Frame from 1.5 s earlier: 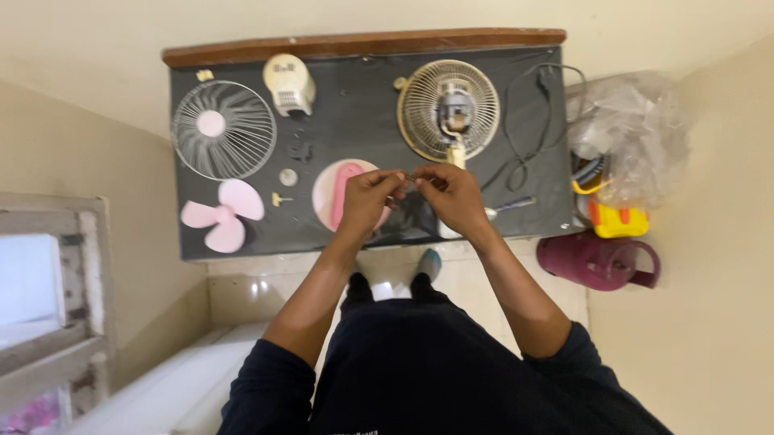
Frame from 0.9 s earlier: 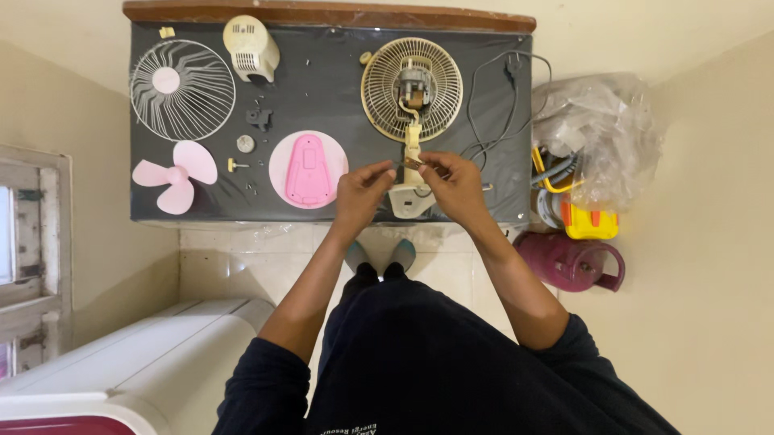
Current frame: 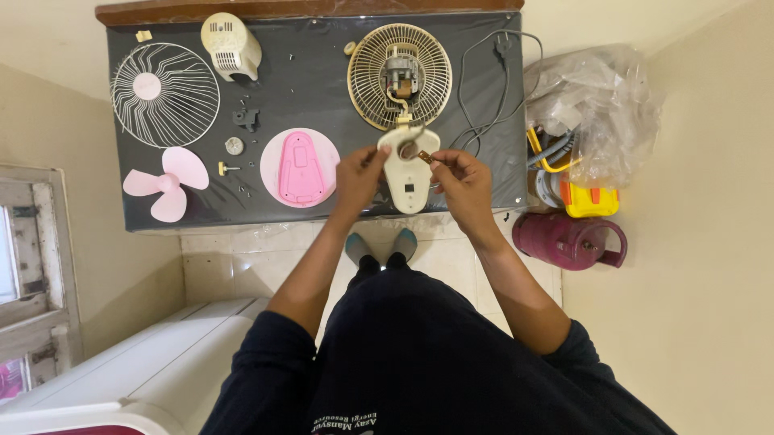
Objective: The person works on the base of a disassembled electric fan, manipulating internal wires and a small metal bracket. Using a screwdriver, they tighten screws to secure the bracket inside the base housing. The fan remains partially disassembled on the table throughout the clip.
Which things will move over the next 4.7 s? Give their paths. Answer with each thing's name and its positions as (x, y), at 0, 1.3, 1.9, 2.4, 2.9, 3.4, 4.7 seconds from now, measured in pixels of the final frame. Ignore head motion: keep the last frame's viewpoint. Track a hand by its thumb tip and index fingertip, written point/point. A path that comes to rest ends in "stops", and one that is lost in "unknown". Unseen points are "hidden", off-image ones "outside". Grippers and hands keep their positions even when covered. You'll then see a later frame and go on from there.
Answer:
small metal bracket: (424, 156) (419, 155) (415, 162) (415, 164) (414, 163) (414, 168) (412, 171)
left hand: (387, 149)/(386, 150) (390, 124)/(392, 133) stops
right hand: (434, 165)/(432, 157) (427, 164)/(423, 143) (421, 173)/(417, 158) (413, 175)/(408, 153) (413, 174)/(412, 154) (415, 181)/(413, 160) (411, 185)/(412, 165)

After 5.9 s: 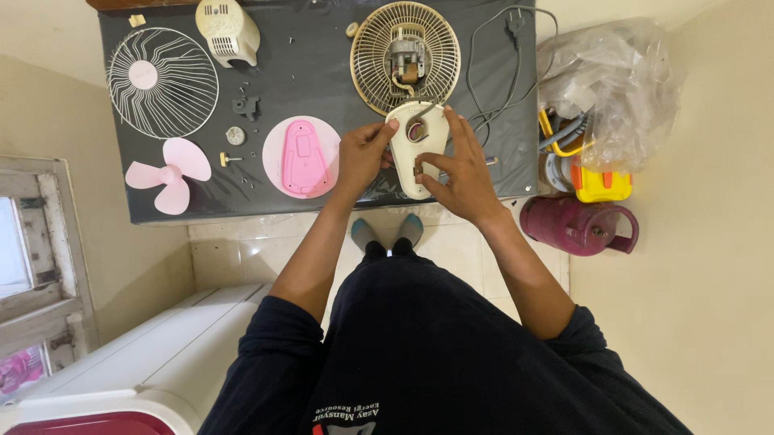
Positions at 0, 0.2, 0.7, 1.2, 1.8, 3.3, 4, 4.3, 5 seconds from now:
cream fan body with motor, rear grille and base: (410, 98) (410, 97) (411, 104) (411, 103) (411, 92) (412, 82) (412, 92) (411, 95) (408, 106)
small metal bracket: (418, 169) (419, 170) (418, 180) (419, 178) (419, 152) (422, 175) stops
left hand: (395, 123)/(398, 132) (395, 123)/(398, 130) (397, 139)/(400, 142) (397, 137)/(399, 140) (392, 100)/(397, 117) (389, 82)/(395, 108) (394, 102)/(398, 128) (396, 111)/(400, 138) (397, 164)/(404, 175)
right hand: (419, 180)/(419, 159) (421, 181)/(420, 161) (420, 189)/(420, 171) (421, 189)/(425, 165) (420, 166)/(420, 144) (444, 129)/(435, 105) (449, 148)/(452, 121) (445, 155)/(448, 127) (435, 178)/(432, 157)

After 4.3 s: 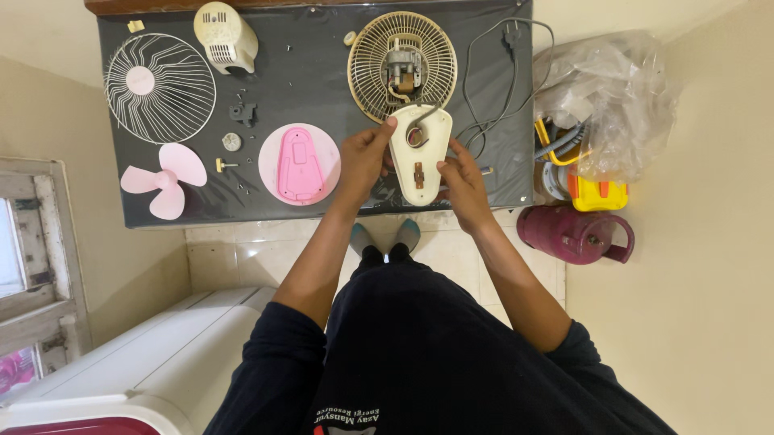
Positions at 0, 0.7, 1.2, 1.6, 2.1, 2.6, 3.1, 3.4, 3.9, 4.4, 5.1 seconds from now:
cream fan body with motor, rear grille and base: (408, 104) (404, 114) (405, 118) (405, 119) (406, 120) (405, 119) (405, 113) (404, 108) stops
left hand: (392, 120)/(396, 147) (393, 172)/(400, 183) (396, 184)/(398, 186) (404, 201)/(403, 193) (398, 207)/(397, 191) (399, 200)/(398, 188) (399, 188)/(400, 181) (399, 183)/(398, 173) (400, 179)/(400, 170) (400, 176)/(401, 168) (400, 183)/(395, 164)
right hand: (441, 164)/(444, 136) (431, 186)/(428, 165) (426, 197)/(423, 175) (425, 201)/(423, 179) (425, 202)/(421, 184) (429, 189)/(420, 178) (428, 177)/(423, 164) (429, 172)/(423, 160) (430, 168)/(422, 160) (430, 164)/(423, 158) (431, 170)/(428, 156)

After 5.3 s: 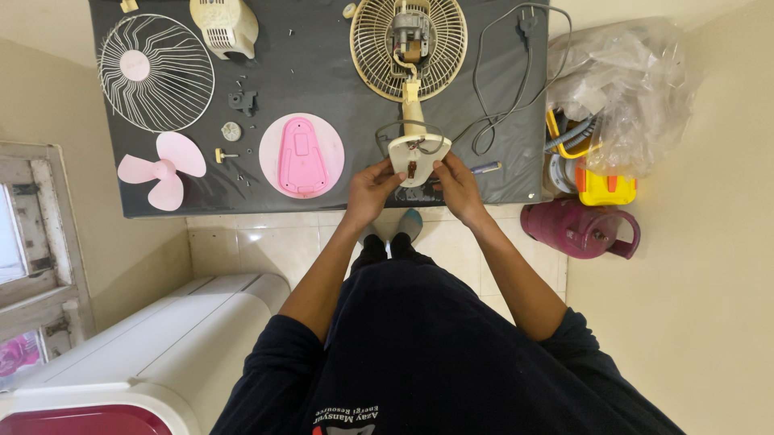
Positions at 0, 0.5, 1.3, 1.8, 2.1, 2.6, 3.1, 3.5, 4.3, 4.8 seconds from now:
left hand: (403, 175)/(398, 156) (403, 178)/(395, 159) (400, 182)/(391, 160) (378, 184)/(371, 165) (377, 184)/(366, 162) (335, 195)/(322, 173) (243, 188)/(238, 166) (215, 143)/(211, 125) (249, 26)/(248, 19) (248, 14)/(251, 13)
right hand: (437, 163)/(433, 149) (438, 162)/(431, 152) (438, 170)/(436, 151) (468, 170)/(465, 147) (457, 167)/(462, 144) (370, 192)/(369, 169) (286, 177)/(287, 156) (263, 132)/(260, 114) (262, 9)/(259, 5) (260, 9)/(252, 5)

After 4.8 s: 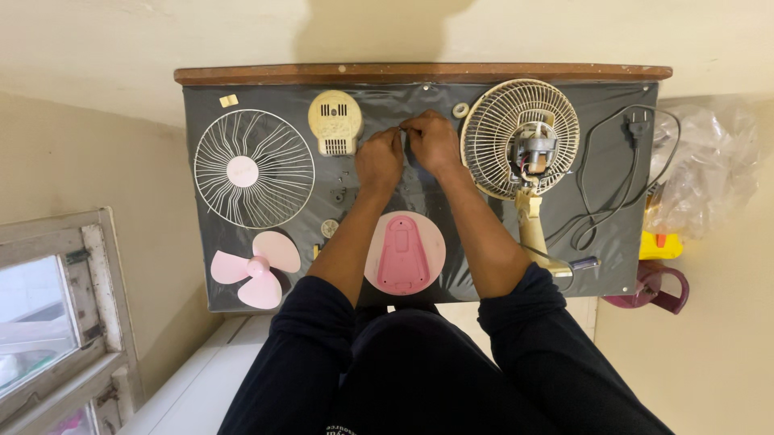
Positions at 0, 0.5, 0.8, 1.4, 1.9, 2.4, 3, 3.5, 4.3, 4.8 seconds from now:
cream fan body with motor, rear grille and base: (528, 191) (528, 191) (528, 191) (528, 191) (528, 191) (528, 191) (528, 191) (528, 191) (520, 203) (530, 209)
small screw: (402, 128) (400, 130) (402, 132) (408, 135) (433, 176) (505, 242) (541, 270) (549, 275) (558, 278) (560, 272)
left hand: (397, 133)/(396, 129) (398, 133)/(398, 134) (397, 138)/(397, 138) (408, 144)/(406, 139) (440, 215)/(441, 205) (553, 321)/(558, 310) (619, 368)/(622, 355) (630, 371)/(634, 359) (530, 302)/(524, 285) (551, 308)/(546, 291)
right hand: (411, 130)/(402, 124) (411, 135)/(403, 129) (414, 136)/(405, 131) (418, 142)/(411, 138) (451, 207)/(444, 202) (563, 306)/(549, 297) (610, 333)/(597, 328) (622, 341)/(606, 334) (632, 347)/(621, 340) (632, 336)/(621, 328)

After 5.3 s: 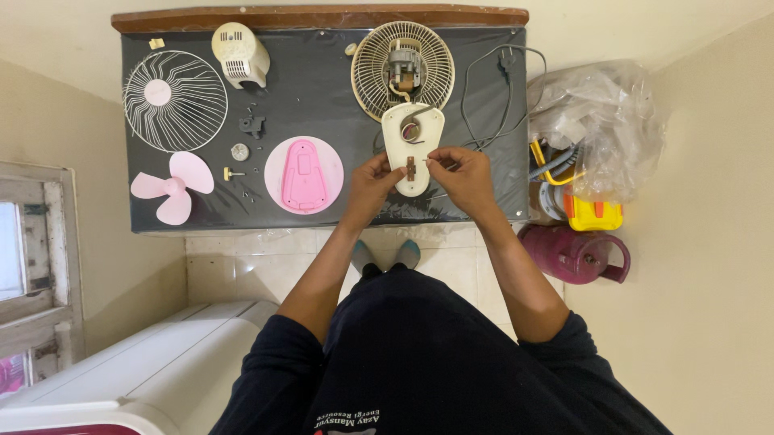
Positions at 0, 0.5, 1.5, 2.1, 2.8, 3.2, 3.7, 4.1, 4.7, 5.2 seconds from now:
small screw: (426, 160) (423, 158) (415, 174) (413, 173) stops
left hand: (403, 168)/(403, 151) (407, 166)/(405, 151) (401, 162)/(403, 150) (396, 154)/(406, 151) (394, 152)/(405, 151) (396, 153)/(390, 135) stops
right hand: (429, 161)/(429, 157) (426, 162)/(428, 154) (418, 182)/(419, 171) (415, 181)/(416, 175) (414, 177)/(416, 173) (413, 178)/(412, 172) (411, 178)/(418, 174) (415, 175)/(415, 170) stops

